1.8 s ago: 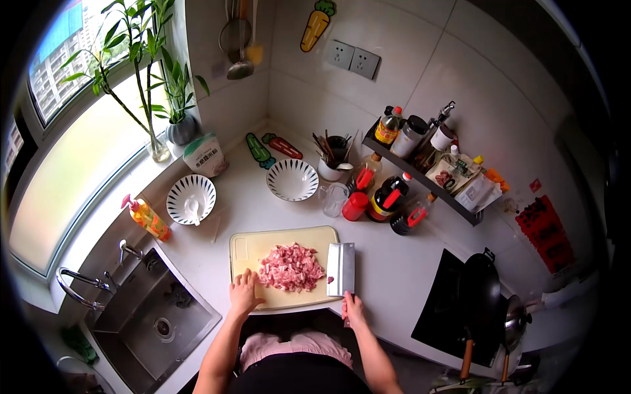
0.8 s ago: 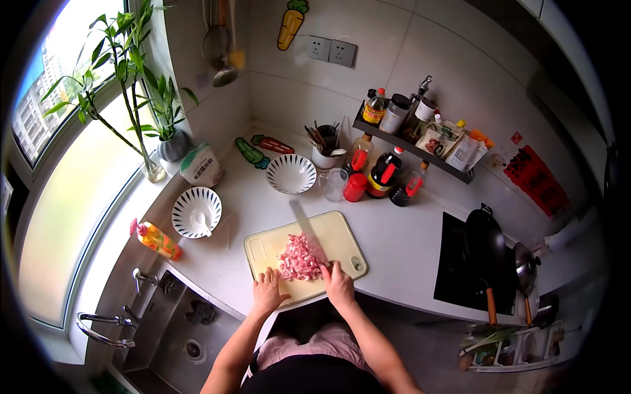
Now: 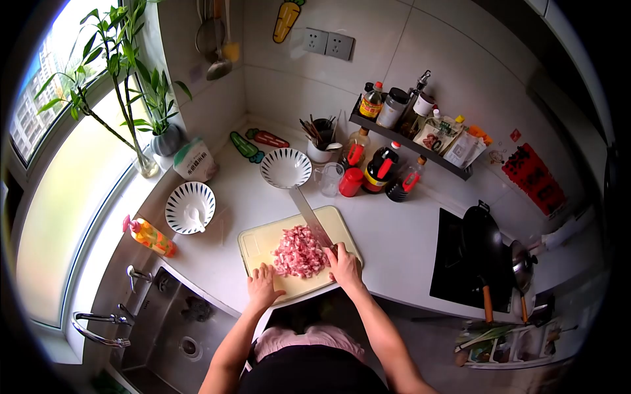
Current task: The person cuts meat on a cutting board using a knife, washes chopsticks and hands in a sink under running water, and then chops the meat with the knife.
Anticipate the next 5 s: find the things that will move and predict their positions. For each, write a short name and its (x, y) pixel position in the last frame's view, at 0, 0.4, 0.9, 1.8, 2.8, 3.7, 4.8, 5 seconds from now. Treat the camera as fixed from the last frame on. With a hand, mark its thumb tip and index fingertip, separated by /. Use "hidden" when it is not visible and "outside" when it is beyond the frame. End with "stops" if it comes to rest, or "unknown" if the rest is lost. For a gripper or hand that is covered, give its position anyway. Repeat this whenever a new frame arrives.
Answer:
steel cleaver with red handle: (313, 221) (311, 224) (357, 266) (282, 242) (295, 236) (298, 229) (306, 218) (308, 221)
right hand: (326, 250)/(336, 251) (327, 248)/(338, 250) (361, 286)/(357, 294) (291, 277)/(298, 261) (312, 254)/(320, 252) (314, 249)/(323, 245) (321, 242)/(331, 239) (324, 241)/(332, 241)

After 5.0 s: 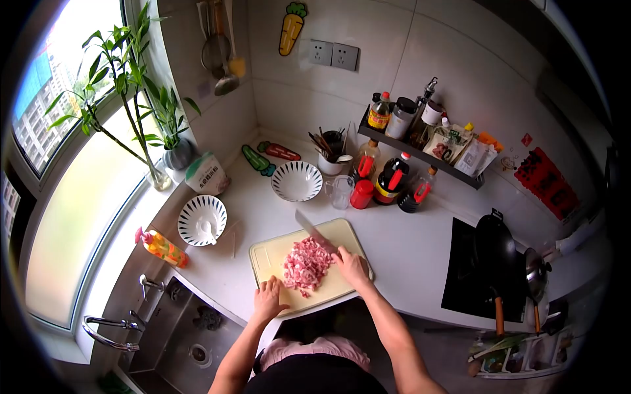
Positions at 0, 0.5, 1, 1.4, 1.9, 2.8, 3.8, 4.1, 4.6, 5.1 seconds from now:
steel cleaver with red handle: (317, 234) (320, 229) (324, 230) (351, 234) (317, 242) (308, 249) (309, 254) (308, 236) (312, 227) (315, 235)
right hand: (333, 255)/(342, 254) (334, 252)/(341, 249) (338, 253)/(345, 251) (366, 249)/(369, 254) (333, 248)/(342, 250) (329, 265)/(336, 266) (326, 276)/(334, 270) (329, 269)/(339, 263) (333, 262)/(344, 262) (334, 270)/(344, 270)

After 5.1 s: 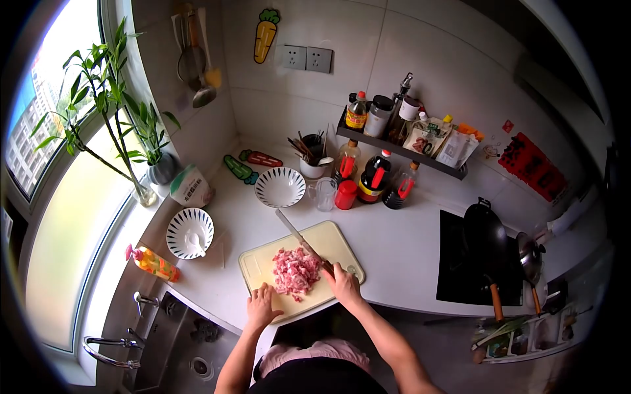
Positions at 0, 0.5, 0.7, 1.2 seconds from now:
steel cleaver with red handle: (301, 239) (309, 242) (312, 250) (290, 256)
right hand: (323, 272)/(334, 271) (328, 271)/(339, 269) (331, 275)/(341, 274) (317, 292)/(329, 289)

